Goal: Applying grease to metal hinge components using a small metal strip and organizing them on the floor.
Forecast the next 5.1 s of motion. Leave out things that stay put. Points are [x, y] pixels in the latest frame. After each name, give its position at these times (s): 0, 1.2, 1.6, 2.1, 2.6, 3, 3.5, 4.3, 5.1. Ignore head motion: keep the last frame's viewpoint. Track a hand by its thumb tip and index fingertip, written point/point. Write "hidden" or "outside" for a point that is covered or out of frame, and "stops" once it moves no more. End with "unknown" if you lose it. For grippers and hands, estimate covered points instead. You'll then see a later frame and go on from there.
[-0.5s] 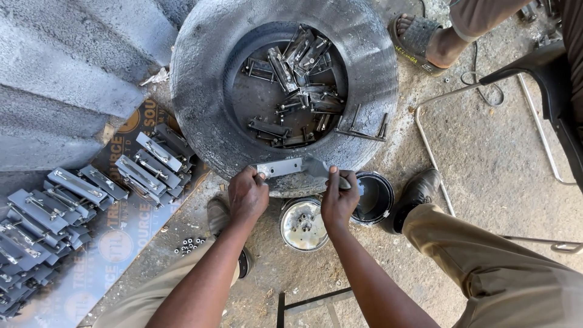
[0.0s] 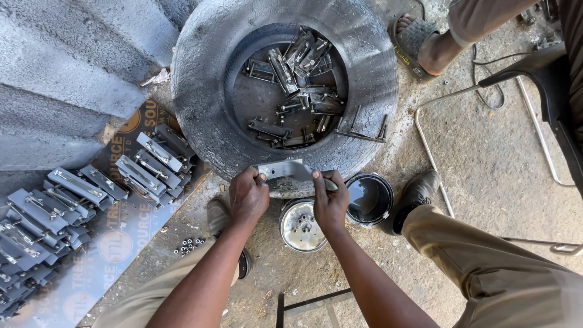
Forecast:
gray paintbrush: [313, 178] [377, 200] [372, 207] [374, 204] [317, 173] [325, 176] [313, 175] [346, 172] [314, 174]
right hand: [318, 172]/[314, 184] [380, 186]/[378, 198] [371, 197]/[374, 202] [381, 195]/[381, 202] [339, 162]/[330, 172] [336, 164]/[329, 174] [327, 169]/[321, 178] [357, 167]/[352, 175] [335, 164]/[326, 172]

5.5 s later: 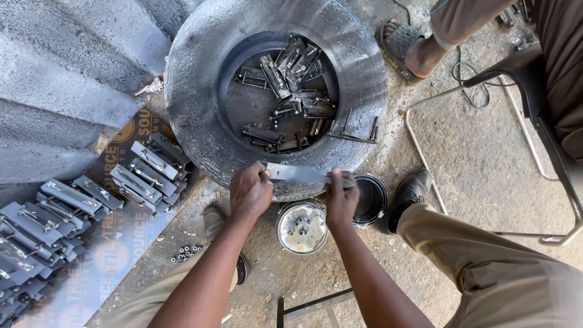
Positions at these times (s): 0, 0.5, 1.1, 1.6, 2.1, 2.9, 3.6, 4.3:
flat metal hinge plate with holes: [283, 172] [286, 169] [281, 177] [279, 179] [280, 178] [282, 180] [282, 181] [281, 185]
gray paintbrush: [325, 179] [347, 179] [330, 164] [322, 169] [302, 173] [316, 168] [297, 186] [320, 194]
left hand: [269, 176]/[271, 182] [278, 179]/[285, 179] [259, 180]/[257, 171] [257, 180]/[251, 168] [256, 180]/[252, 166] [256, 179]/[252, 165] [264, 190]/[265, 173] [257, 194]/[261, 176]
right hand: [337, 169]/[329, 177] [362, 171]/[354, 180] [346, 158]/[340, 163] [333, 162]/[328, 168] [305, 166]/[306, 174] [327, 161]/[323, 168] [291, 182]/[297, 182] [330, 191]/[330, 199]

